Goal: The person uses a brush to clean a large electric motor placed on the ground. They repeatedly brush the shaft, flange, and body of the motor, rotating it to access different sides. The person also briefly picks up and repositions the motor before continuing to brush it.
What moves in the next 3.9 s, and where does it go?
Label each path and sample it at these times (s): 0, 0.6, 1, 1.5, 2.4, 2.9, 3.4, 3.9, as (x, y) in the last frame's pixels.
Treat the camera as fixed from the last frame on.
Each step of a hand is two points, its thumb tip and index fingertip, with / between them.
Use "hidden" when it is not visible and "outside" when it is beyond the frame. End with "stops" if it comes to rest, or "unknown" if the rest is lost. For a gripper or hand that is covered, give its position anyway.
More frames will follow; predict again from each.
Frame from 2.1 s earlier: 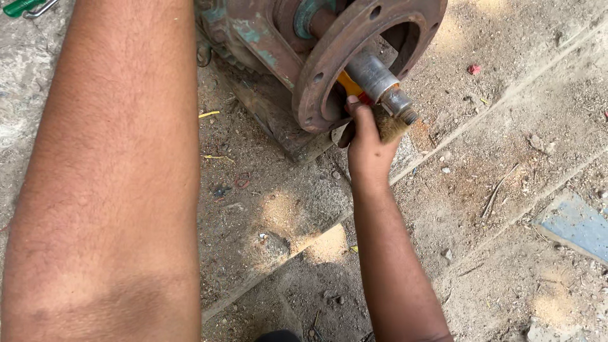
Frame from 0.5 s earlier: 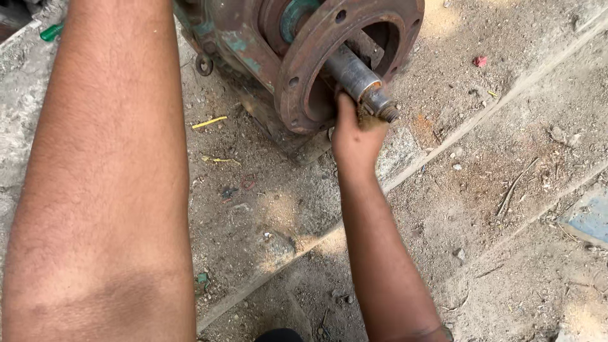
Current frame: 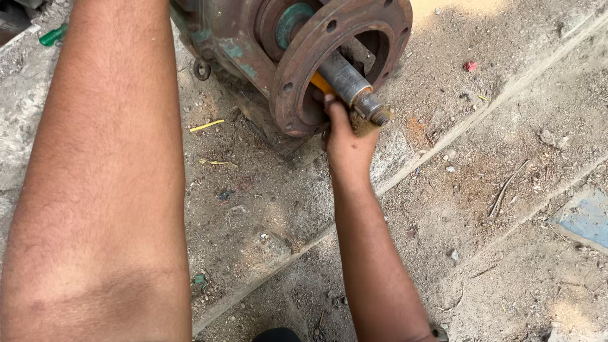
paintbrush with yellow handle and red band: (340, 101) (328, 122) (309, 141) (332, 119) (352, 151) (356, 141) (356, 141) (329, 125)
right hand: (331, 101)/(338, 96) (310, 131)/(333, 113) (310, 146)/(322, 139) (334, 113)/(341, 109) (347, 127)/(368, 127) (345, 111)/(362, 116) (343, 114)/(347, 113) (334, 122)/(331, 118)

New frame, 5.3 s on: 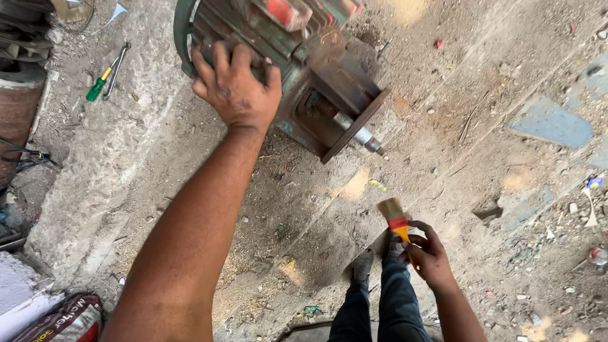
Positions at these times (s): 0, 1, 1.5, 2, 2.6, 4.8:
paintbrush with yellow handle and red band: (401, 231) (360, 158) (353, 157) (354, 151) (332, 143) (341, 126)
right hand: (408, 244)/(406, 223) (374, 171)/(374, 158) (379, 169)/(376, 161) (375, 184)/(373, 163) (358, 169)/(351, 153) (351, 158)/(351, 140)

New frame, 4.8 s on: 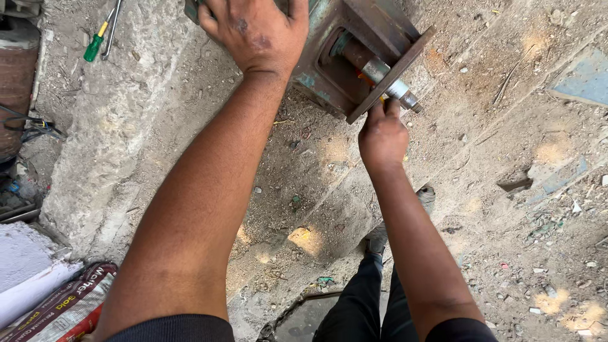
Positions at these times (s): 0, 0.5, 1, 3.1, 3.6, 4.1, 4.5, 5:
paintbrush with yellow handle and red band: (367, 82) (373, 88) (386, 104) (395, 59) (392, 55) (379, 73) stops
right hand: (377, 119)/(378, 98) (378, 121)/(382, 102) (385, 130)/(386, 110) (421, 67)/(416, 56) (418, 63)/(416, 58) (418, 70)/(415, 66) (417, 72)/(413, 69) (403, 71)/(398, 69)

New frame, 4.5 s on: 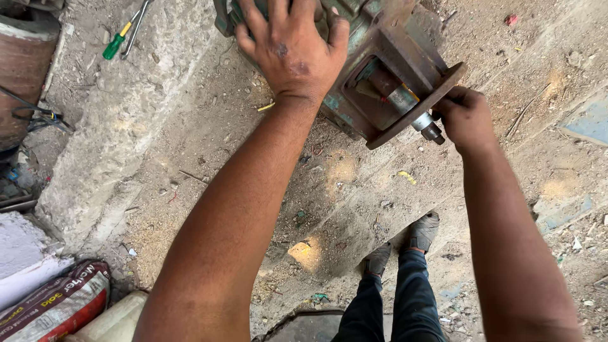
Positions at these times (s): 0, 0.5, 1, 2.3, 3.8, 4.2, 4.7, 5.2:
large rusty green electric motor: (356, 40) (354, 38) (350, 37) (349, 27) (351, 27) (352, 25) (350, 23) (347, 34)
paintbrush with yellow handle and red band: (395, 100) (396, 96) (393, 100) (378, 104) (373, 97) (367, 93) (450, 112) (421, 168)
left hand: (338, 19)/outside (331, 17)/(311, 5) (327, 23)/(310, 20) (334, 24)/(313, 13) (336, 24)/(317, 15) (335, 26)/(315, 15) (332, 26)/(313, 17) (326, 27)/(304, 18)
right hand: (437, 102)/(433, 99) (424, 101)/(418, 97) (430, 109)/(426, 108) (389, 148)/(390, 115) (398, 107)/(393, 98) (396, 100)/(394, 98) (504, 146)/(499, 123) (445, 200)/(439, 182)

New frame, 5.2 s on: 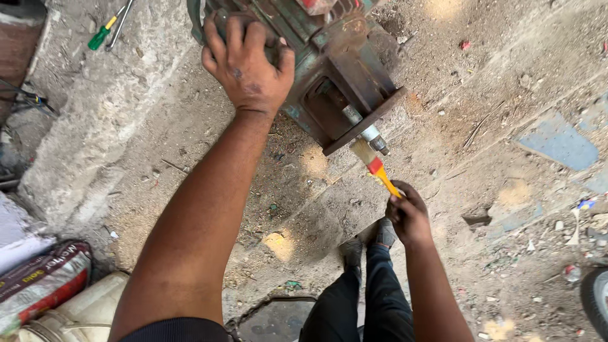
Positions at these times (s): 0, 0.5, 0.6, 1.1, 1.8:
paintbrush with yellow handle and red band: (379, 171) (344, 128) (343, 126) (344, 128) (344, 116)
right hand: (397, 201)/(394, 185) (357, 157)/(354, 134) (359, 160)/(353, 133) (360, 141)/(356, 132) (352, 120)/(358, 119)

